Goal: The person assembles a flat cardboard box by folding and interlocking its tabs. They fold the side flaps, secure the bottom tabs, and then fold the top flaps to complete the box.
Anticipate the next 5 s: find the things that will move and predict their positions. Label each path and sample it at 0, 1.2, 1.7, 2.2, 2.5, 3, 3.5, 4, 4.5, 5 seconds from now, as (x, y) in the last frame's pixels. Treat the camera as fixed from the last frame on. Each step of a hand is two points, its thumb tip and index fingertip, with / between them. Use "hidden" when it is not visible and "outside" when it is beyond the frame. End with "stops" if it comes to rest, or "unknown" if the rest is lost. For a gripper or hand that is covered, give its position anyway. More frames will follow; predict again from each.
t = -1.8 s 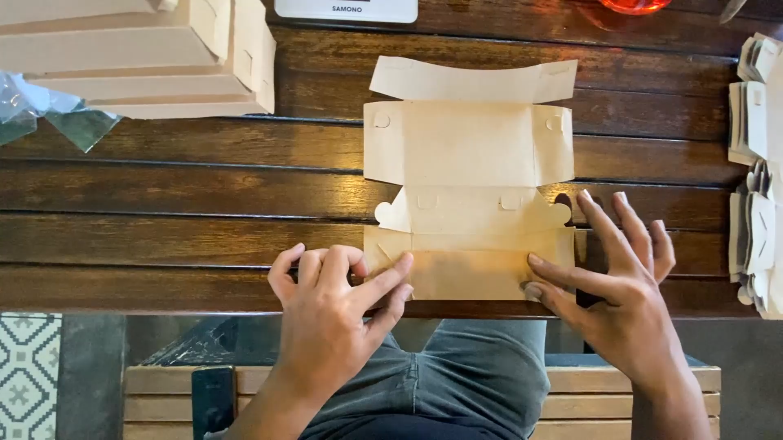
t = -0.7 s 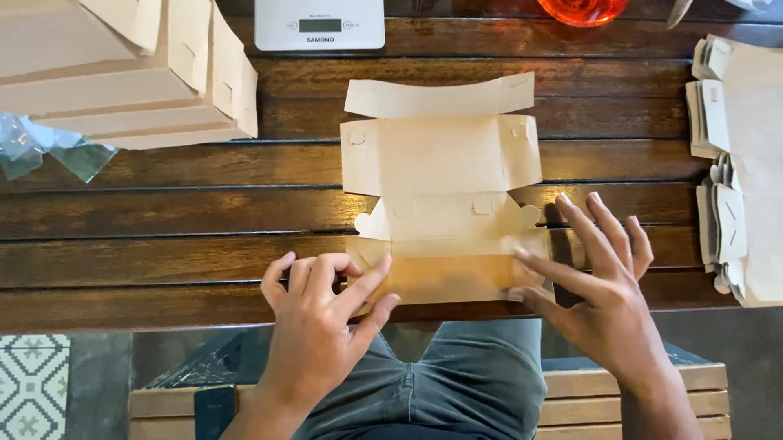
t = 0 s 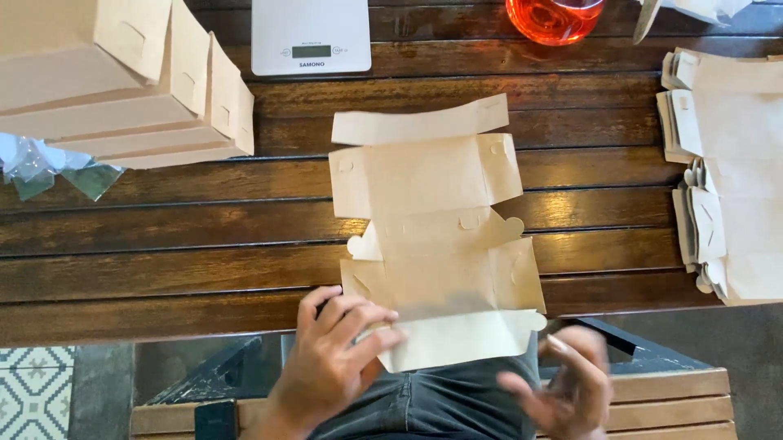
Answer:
flat brown cardboard box blank: (434, 232) (468, 231) (470, 227) (468, 227) (462, 233) (456, 235) (462, 234) stops
left hand: (383, 336)/(402, 333) (363, 212)/(340, 147) (362, 215)/(364, 148) (384, 253)/(373, 211) (381, 253)/(369, 211) stops
right hand: (501, 378)/(560, 340) (476, 290)/(481, 228) (465, 292)/(473, 233) (464, 293)/(472, 236) (391, 211)/(380, 198) (349, 181)/(353, 175) (372, 182)/(385, 172) (371, 178)/(382, 173) (347, 186)/(369, 177) (380, 174)/(393, 164)

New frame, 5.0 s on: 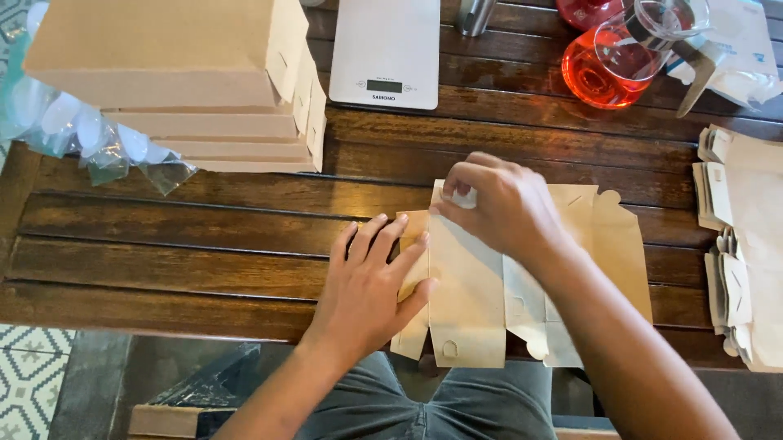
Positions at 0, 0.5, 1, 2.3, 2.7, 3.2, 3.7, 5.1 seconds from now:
left hand: (431, 279)/(426, 241) (433, 282)/(432, 222) (430, 288)/(434, 212) (429, 287)/(443, 239) (433, 289)/(442, 238) (464, 281)/(472, 225) (464, 282)/(463, 228) (450, 284)/(452, 240)
right hand: (438, 206)/(452, 198) (455, 241)/(463, 176) (456, 240)/(460, 183) (454, 237)/(446, 234) (504, 243)/(496, 237) (500, 241)/(493, 236) (506, 241)/(495, 240) (495, 238)/(486, 229)

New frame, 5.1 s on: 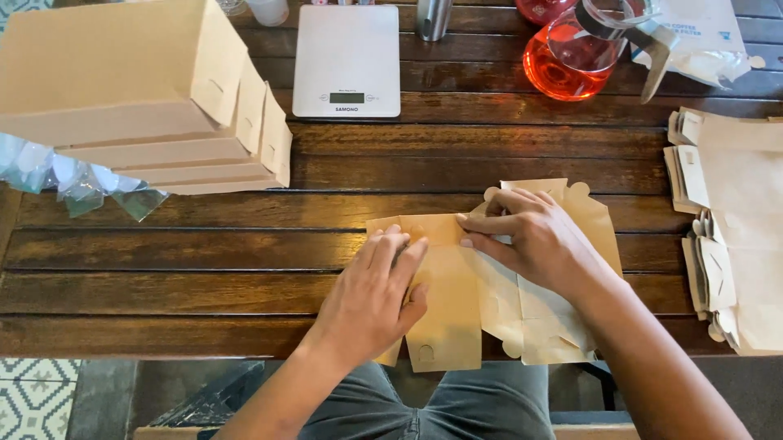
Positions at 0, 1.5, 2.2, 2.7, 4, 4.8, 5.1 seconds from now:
left hand: (421, 288)/(422, 244) (472, 292)/(454, 236) (473, 291)/(490, 252) (470, 303)/(489, 245) (475, 296)/(485, 237) stops
right hand: (466, 238)/(456, 231) (495, 233)/(491, 194) (495, 239)/(495, 229) (504, 238)/(491, 231) (518, 244)/(511, 240) (508, 246)/(491, 238) (516, 244)/(498, 235)

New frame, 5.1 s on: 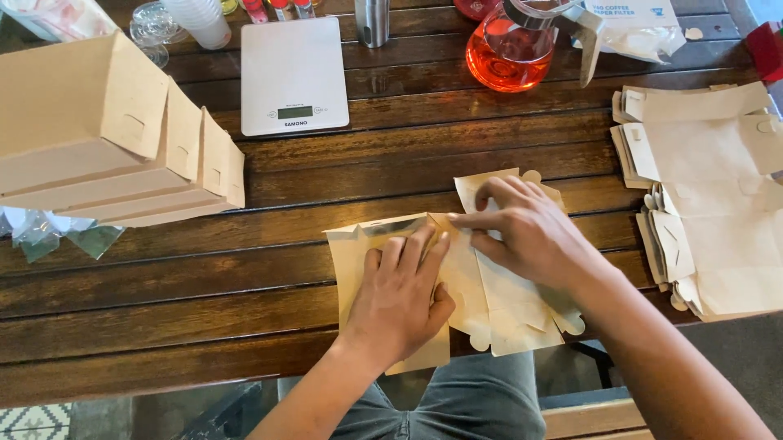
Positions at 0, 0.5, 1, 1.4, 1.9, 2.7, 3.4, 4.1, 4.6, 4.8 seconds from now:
left hand: (439, 291)/(444, 237) (442, 286)/(445, 238) (440, 287)/(447, 234) (443, 290)/(437, 227) (447, 288)/(438, 277) (448, 296)/(472, 256) (448, 294)/(462, 265) (450, 295)/(474, 266) (455, 299)/(478, 257) (454, 301)/(477, 255)
right hand: (474, 237)/(457, 230) (468, 240)/(451, 220) (499, 230)/(483, 174) (496, 233)/(473, 174) (490, 239)/(481, 223) (485, 243)/(474, 219) (488, 243)/(474, 219) (498, 249)/(487, 219) (520, 245)/(507, 216) (511, 247)/(502, 215)

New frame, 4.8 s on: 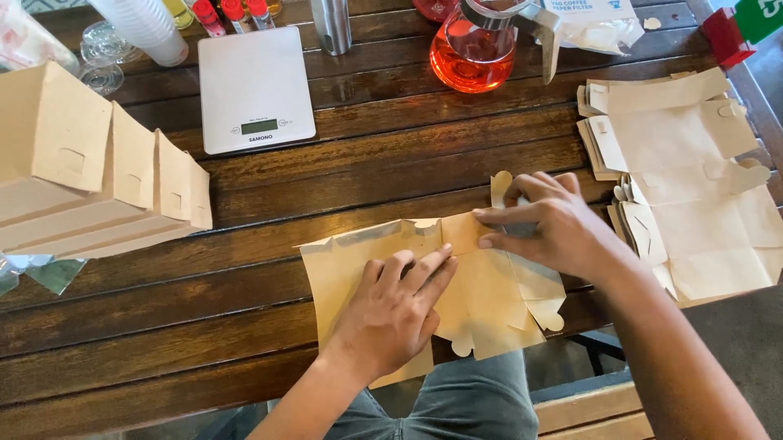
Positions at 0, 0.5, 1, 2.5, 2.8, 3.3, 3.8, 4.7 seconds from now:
left hand: (432, 307)/(451, 259) (434, 307)/(453, 261) (430, 307)/(451, 259) (431, 304)/(436, 286) stops
right hand: (486, 248)/(475, 216) (503, 243)/(491, 214) (457, 250)/(444, 229) (510, 219)/(495, 210) (527, 216)/(515, 204) (532, 218)/(520, 202) (525, 219)/(511, 206) (511, 227)/(495, 212)

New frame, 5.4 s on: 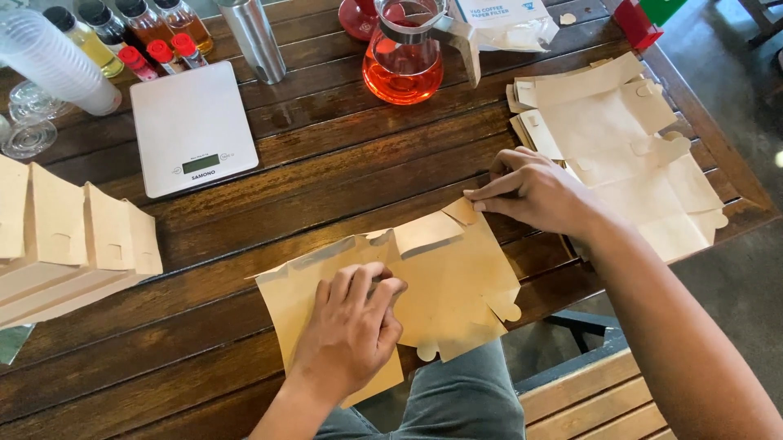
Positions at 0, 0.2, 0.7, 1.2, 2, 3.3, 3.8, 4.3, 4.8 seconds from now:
flat brown cardboard box blank: (404, 293) (404, 294) (396, 298) (389, 312) (384, 304) (372, 291) (361, 297) (358, 300) (361, 306)
left hand: (389, 313)/(397, 292) (391, 313)/(398, 292) (368, 291)/(368, 267) (309, 278)/(312, 228) (309, 399)/(310, 360) (297, 308)/(295, 280) (306, 340)/(291, 295) stops
right hand: (479, 208)/(467, 194) (477, 208)/(465, 194) (526, 373)/(540, 377) (372, 394)/(362, 393) (458, 302)/(433, 269) (409, 277)/(392, 249) (316, 284)/(292, 283) (295, 281)/(276, 284) (333, 279)/(308, 284)

